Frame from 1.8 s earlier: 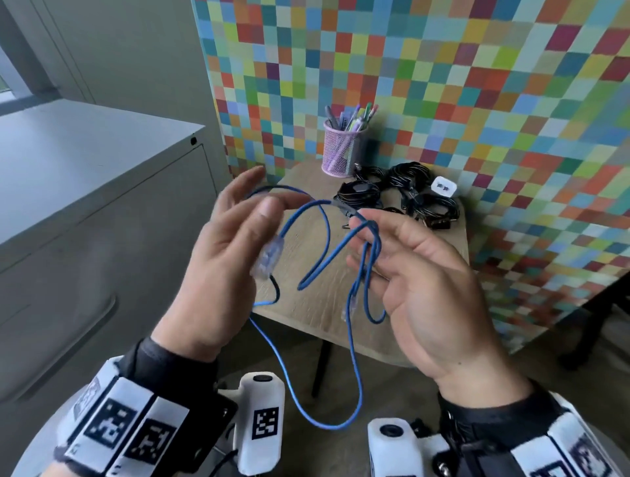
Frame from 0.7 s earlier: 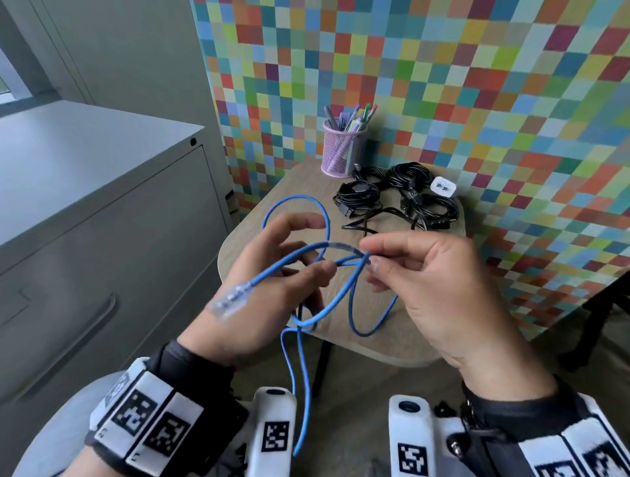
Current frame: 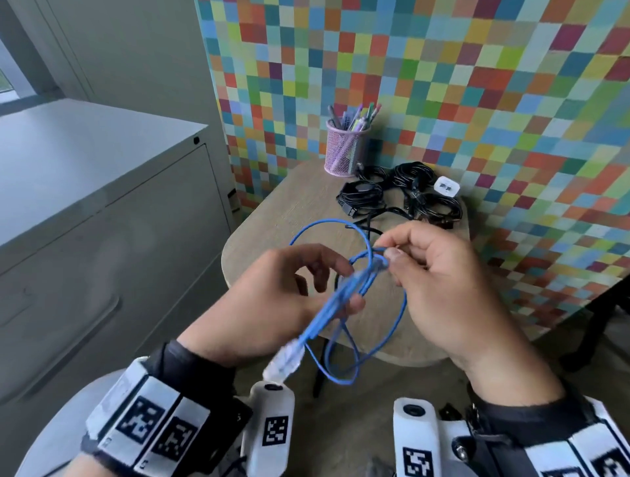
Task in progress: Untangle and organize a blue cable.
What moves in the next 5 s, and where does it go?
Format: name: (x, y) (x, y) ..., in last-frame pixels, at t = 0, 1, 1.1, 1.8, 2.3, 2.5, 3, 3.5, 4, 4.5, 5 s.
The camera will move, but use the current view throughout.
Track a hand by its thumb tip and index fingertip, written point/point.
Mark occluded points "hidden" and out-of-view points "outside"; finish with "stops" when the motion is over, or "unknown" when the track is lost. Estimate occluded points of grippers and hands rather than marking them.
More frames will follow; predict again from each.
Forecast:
blue ethernet cable: (345, 290) (332, 328) (333, 326) (334, 234) (331, 247) (309, 265) (314, 238) (347, 268) (310, 255) (342, 249) (338, 291)
left hand: (363, 301)/(349, 278) (281, 215)/(286, 237) (282, 216)/(285, 239) (283, 211)/(303, 238) (279, 206)/(319, 224) (258, 202)/(303, 195) (304, 249)/(335, 245) (321, 253)/(340, 303) (280, 210)/(320, 195) (344, 262)/(363, 253) (330, 285)/(333, 322)
right hand: (385, 247)/(375, 254) (442, 213)/(432, 208) (434, 215)/(421, 210) (364, 255)/(346, 254) (340, 268)/(316, 270) (314, 287)/(287, 283) (321, 316)/(317, 323) (375, 261)/(362, 262) (325, 284)/(310, 280) (327, 326)/(353, 339) (350, 297)/(349, 310)

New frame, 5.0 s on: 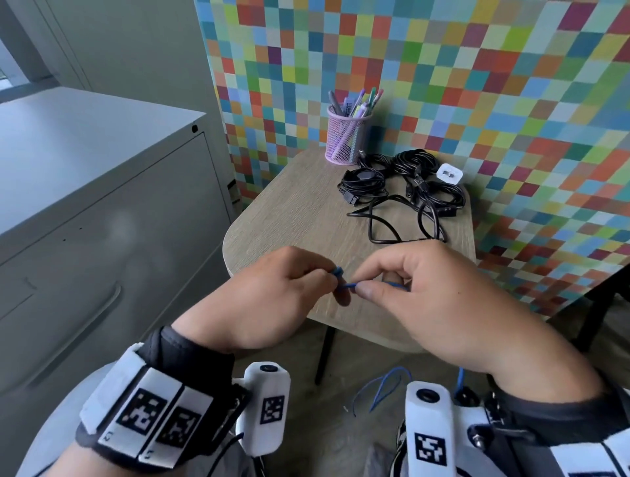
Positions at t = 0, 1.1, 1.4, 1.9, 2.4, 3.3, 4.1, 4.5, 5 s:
blue ethernet cable: (341, 277) (327, 229) (351, 268) (351, 226) (293, 232) (358, 260) (308, 210) (348, 253) (363, 271)
left hand: (333, 272)/(336, 309) (331, 241)/(349, 242) (350, 269)/(343, 306) (329, 223)/(347, 261) (279, 191)/(307, 212) (349, 250)/(359, 297) (318, 216)/(340, 223) (349, 254)/(343, 289) (362, 272)/(346, 314)
right hand: (354, 284)/(352, 297) (322, 295)/(324, 302) (355, 290)/(360, 305) (383, 236)/(368, 229) (304, 298)/(310, 337) (392, 242)/(384, 244) (307, 292)/(329, 323) (358, 276)/(360, 295) (364, 270)/(366, 267)

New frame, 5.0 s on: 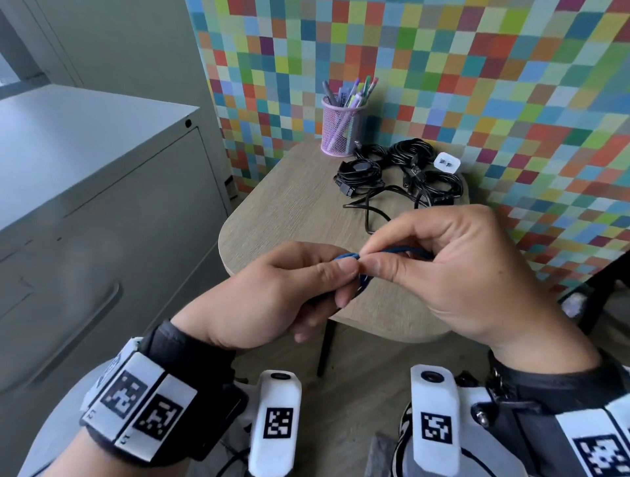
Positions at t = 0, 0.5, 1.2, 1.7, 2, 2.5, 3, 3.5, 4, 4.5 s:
blue ethernet cable: (356, 262) (316, 192) (354, 285) (359, 266) (348, 254) (356, 244) (340, 233) (331, 231) (316, 234) (328, 234)
left hand: (355, 262)/(340, 305) (292, 191)/(315, 205) (360, 238)/(364, 319) (344, 233)/(344, 304) (331, 224)/(326, 287) (334, 210)/(353, 269) (314, 196)/(327, 241) (286, 189)/(307, 239) (272, 186)/(290, 233) (288, 185)/(311, 231)
right hand: (358, 260)/(359, 258) (331, 258)/(324, 279) (367, 269)/(365, 288) (365, 244)/(357, 239) (368, 252)/(344, 245) (320, 274)/(338, 235) (354, 238)/(357, 208) (362, 235)/(361, 232) (328, 256)/(325, 241) (330, 264)/(320, 243)

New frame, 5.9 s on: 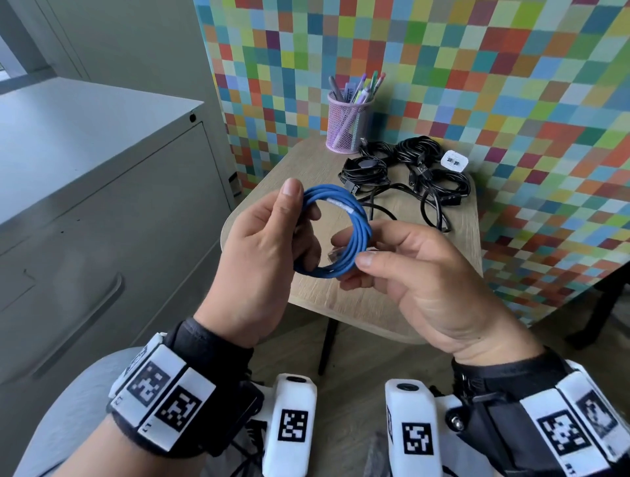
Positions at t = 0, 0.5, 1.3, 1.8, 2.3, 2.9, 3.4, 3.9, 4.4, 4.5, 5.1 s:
blue ethernet cable: (337, 230) (345, 226) (344, 242) (348, 261) (360, 261) (337, 236) (348, 222) (361, 250) (344, 246) (344, 246) (367, 235)
left hand: (293, 184)/(318, 224) (326, 195)/(301, 252) (310, 198)/(306, 251) (334, 217)/(332, 284) (347, 242)/(345, 271) (318, 218)/(317, 245) (310, 195)/(317, 231) (320, 205)/(319, 251) (324, 204)/(321, 245) (327, 201)/(320, 243) (329, 207)/(331, 249)
right hand: (361, 260)/(338, 247) (361, 224)/(341, 231) (381, 249)/(349, 230) (356, 265)/(342, 247) (368, 260)/(360, 219) (356, 233)/(352, 216) (357, 228)/(362, 183) (367, 225)/(365, 213) (356, 242)/(344, 214) (359, 242)/(346, 217) (349, 257)/(341, 229)

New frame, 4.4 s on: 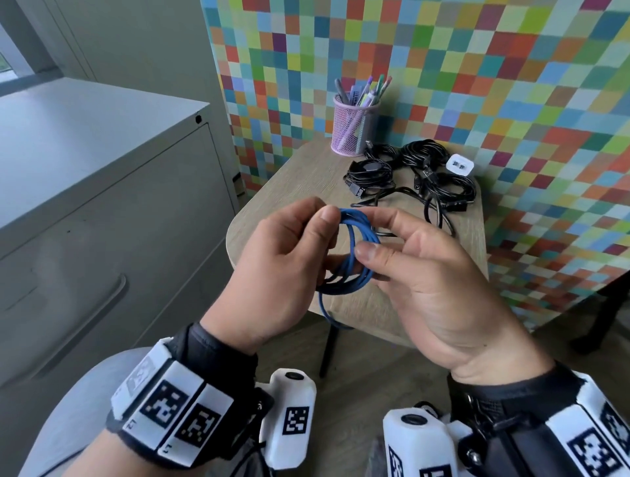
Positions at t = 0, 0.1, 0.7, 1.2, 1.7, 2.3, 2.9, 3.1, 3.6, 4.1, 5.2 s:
blue ethernet cable: (351, 250) (352, 250) (375, 239) (356, 231) (334, 219) (312, 207) (337, 210) (334, 215) (342, 219) (325, 202) (336, 186)
left hand: (332, 208)/(329, 249) (336, 205)/(328, 247) (338, 211)/(340, 253) (318, 199)/(324, 244) (298, 188)/(307, 231) (243, 165)/(274, 216) (285, 179)/(283, 227) (283, 183)/(300, 231) (286, 178)/(302, 233) (290, 180)/(294, 218) (312, 190)/(321, 204)
right hand: (364, 246)/(352, 218) (367, 246)/(354, 221) (356, 261)/(349, 233) (346, 233)/(373, 264) (368, 235)/(358, 241) (387, 222)/(387, 214) (352, 233)/(335, 238) (338, 241)/(330, 238) (317, 283)/(357, 280) (354, 241)/(351, 216) (371, 225)/(365, 206)

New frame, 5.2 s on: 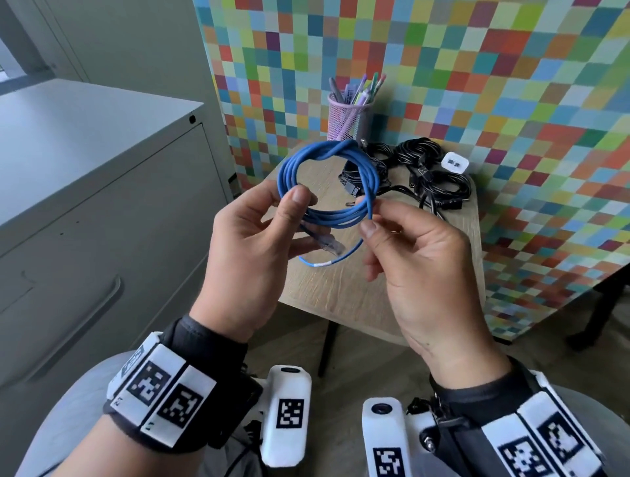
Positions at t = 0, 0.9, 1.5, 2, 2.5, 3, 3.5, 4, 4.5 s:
blue ethernet cable: (329, 185) (332, 188) (342, 193) (337, 200) (342, 212) (340, 226) (341, 221) (336, 225) (347, 227)
left hand: (305, 190)/(313, 204) (307, 200)/(320, 216) (317, 203)/(329, 219) (309, 206)/(299, 203) (310, 210)/(288, 220) (332, 219)/(326, 227) (301, 198)/(306, 220) (288, 224)/(312, 204) (302, 226)/(331, 204)
right hand: (365, 224)/(358, 205) (361, 224)/(356, 210) (369, 223)/(373, 209) (362, 234)/(367, 212) (351, 246)/(398, 174) (337, 255)/(346, 193) (347, 241)/(349, 195) (351, 246)/(361, 173) (362, 233)/(364, 172)

